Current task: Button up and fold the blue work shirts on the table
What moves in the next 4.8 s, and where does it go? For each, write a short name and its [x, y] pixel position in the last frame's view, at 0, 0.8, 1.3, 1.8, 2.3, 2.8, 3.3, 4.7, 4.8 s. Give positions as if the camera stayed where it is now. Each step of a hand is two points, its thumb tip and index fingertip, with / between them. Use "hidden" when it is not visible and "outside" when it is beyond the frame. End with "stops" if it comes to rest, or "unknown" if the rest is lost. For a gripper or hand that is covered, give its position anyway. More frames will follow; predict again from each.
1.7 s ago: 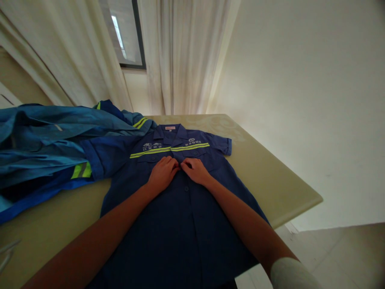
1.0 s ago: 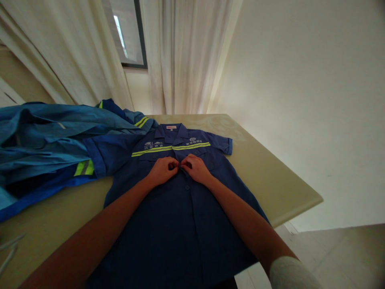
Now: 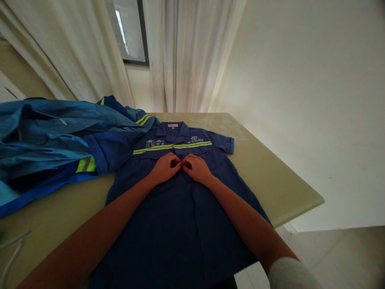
navy short-sleeved work shirt: [183, 195] [183, 195] [183, 195] [181, 183] [183, 184] stops
left hand: [179, 164]/[180, 164] [181, 165]/[180, 164] [181, 165]/[181, 158] [182, 153]/[178, 144] [179, 156]/[176, 160] [189, 173]/[187, 174] [185, 173]/[188, 172] [186, 177]/[185, 175] [186, 176]/[184, 174]
right hand: [183, 166]/[181, 165] [185, 161]/[183, 162] [188, 160]/[184, 160] [185, 145]/[183, 147] [190, 178]/[187, 168] [194, 171]/[188, 164] [192, 171]/[188, 168] [189, 174]/[189, 174] [188, 173]/[188, 173]

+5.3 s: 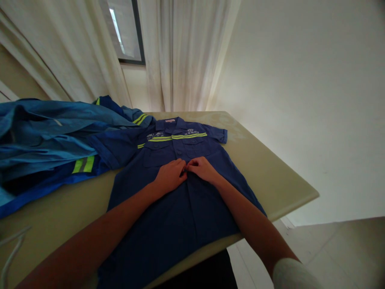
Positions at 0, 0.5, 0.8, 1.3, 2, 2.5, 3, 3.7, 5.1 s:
navy short-sleeved work shirt: [182, 185] [181, 183] [182, 184] [184, 182] [182, 186] [182, 186] [181, 183] [181, 184] [175, 195]
left hand: [184, 173]/[183, 172] [190, 171]/[186, 168] [183, 173]/[187, 170] [194, 198]/[194, 195] [190, 196]/[194, 196] [188, 195]/[196, 189] [191, 197]/[191, 198] [194, 198]/[198, 194] [138, 178]/[132, 167]
right hand: [187, 168]/[187, 170] [191, 157]/[191, 161] [183, 185]/[191, 183] [204, 189]/[201, 190] [199, 196]/[197, 197] [197, 195]/[197, 194] [197, 197]/[195, 197] [206, 188]/[202, 190] [180, 158]/[185, 146]

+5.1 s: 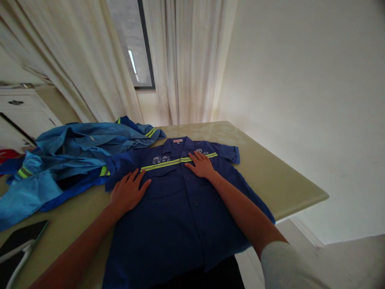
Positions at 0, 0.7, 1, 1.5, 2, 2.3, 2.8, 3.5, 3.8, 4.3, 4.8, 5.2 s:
navy short-sleeved work shirt: [180, 197] [181, 197] [184, 199] [185, 203] [185, 204] [188, 203] [188, 202] [191, 204] stops
left hand: [149, 180]/[143, 172] [171, 145]/[170, 142] [165, 161]/[171, 154] [142, 160]/[141, 162] [125, 163]/[118, 163] [116, 161]/[116, 161] [120, 170]/[122, 164] [140, 185]/[147, 167] [139, 188]/[147, 171] [132, 188]/[141, 184] [138, 180]/[138, 180] [135, 179]/[134, 184]
right hand: [184, 163]/[189, 153] [189, 159]/[194, 150] [208, 152]/[212, 148] [209, 155]/[206, 156] [182, 169]/[180, 162] [182, 168]/[182, 161] [165, 160]/[168, 156] [146, 154]/[147, 161] [154, 159]/[153, 158] [157, 158]/[159, 161] [155, 162]/[155, 164] [157, 165]/[163, 165]

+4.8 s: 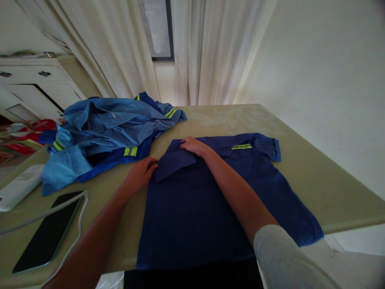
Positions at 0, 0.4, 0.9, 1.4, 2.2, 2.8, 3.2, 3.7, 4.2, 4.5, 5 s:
navy short-sleeved work shirt: [217, 196] [217, 196] [217, 196] [217, 195] [206, 195] [206, 195] [203, 191] [203, 192] stops
left hand: [160, 165]/[160, 164] [158, 163]/[157, 168] [157, 165]/[157, 164] [157, 170]/[156, 161] [169, 175]/[173, 161] [232, 156]/[232, 146] [251, 149]/[247, 139] stops
right hand: [176, 147]/[176, 149] [178, 150]/[184, 151] [175, 139]/[175, 143] [183, 143]/[179, 138] [239, 131]/[247, 124] [263, 142]/[273, 139] [264, 145]/[280, 141] [264, 143]/[276, 140] [263, 147]/[270, 137] [264, 142]/[271, 127] [261, 139]/[272, 129]

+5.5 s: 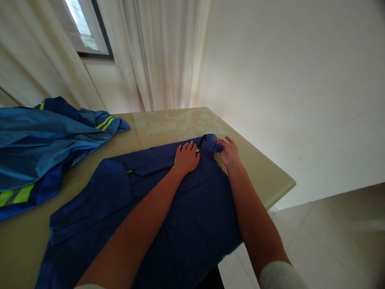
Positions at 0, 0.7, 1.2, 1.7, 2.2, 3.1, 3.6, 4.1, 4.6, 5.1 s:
left hand: [199, 153]/[197, 144] [191, 146]/[193, 143] [192, 145]/[190, 143] [190, 143]/[187, 143] [188, 143]/[188, 142] [187, 147]/[184, 139] [186, 146]/[187, 138] [184, 143]/[185, 141] [188, 149]/[183, 141] [180, 155]/[177, 140]
right hand: [217, 138]/[225, 135] [207, 154]/[200, 140] [206, 153]/[199, 151] [196, 154]/[196, 151] [191, 159]/[188, 152] [191, 159]/[188, 144] [189, 160]/[187, 147] [195, 151]/[197, 145] [207, 148]/[207, 148] [199, 150]/[202, 149]

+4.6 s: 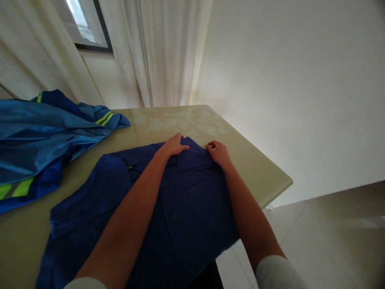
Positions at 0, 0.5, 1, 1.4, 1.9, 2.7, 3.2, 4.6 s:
navy short-sleeved work shirt: [159, 211] [158, 211] [158, 210] [159, 211] [158, 210] [158, 211] [159, 206] [160, 237]
left hand: [188, 146]/[183, 138] [180, 152]/[177, 137] [180, 140]/[178, 137] [185, 143]/[184, 142] [183, 138]/[183, 139] [198, 152]/[191, 139] [183, 169]/[183, 155] outside
right hand: [207, 146]/[207, 146] [199, 148]/[202, 147] [195, 157]/[198, 146] [206, 154]/[204, 143] [209, 148]/[208, 147] [205, 149]/[199, 139] [199, 148]/[199, 140] [245, 242]/[237, 232]

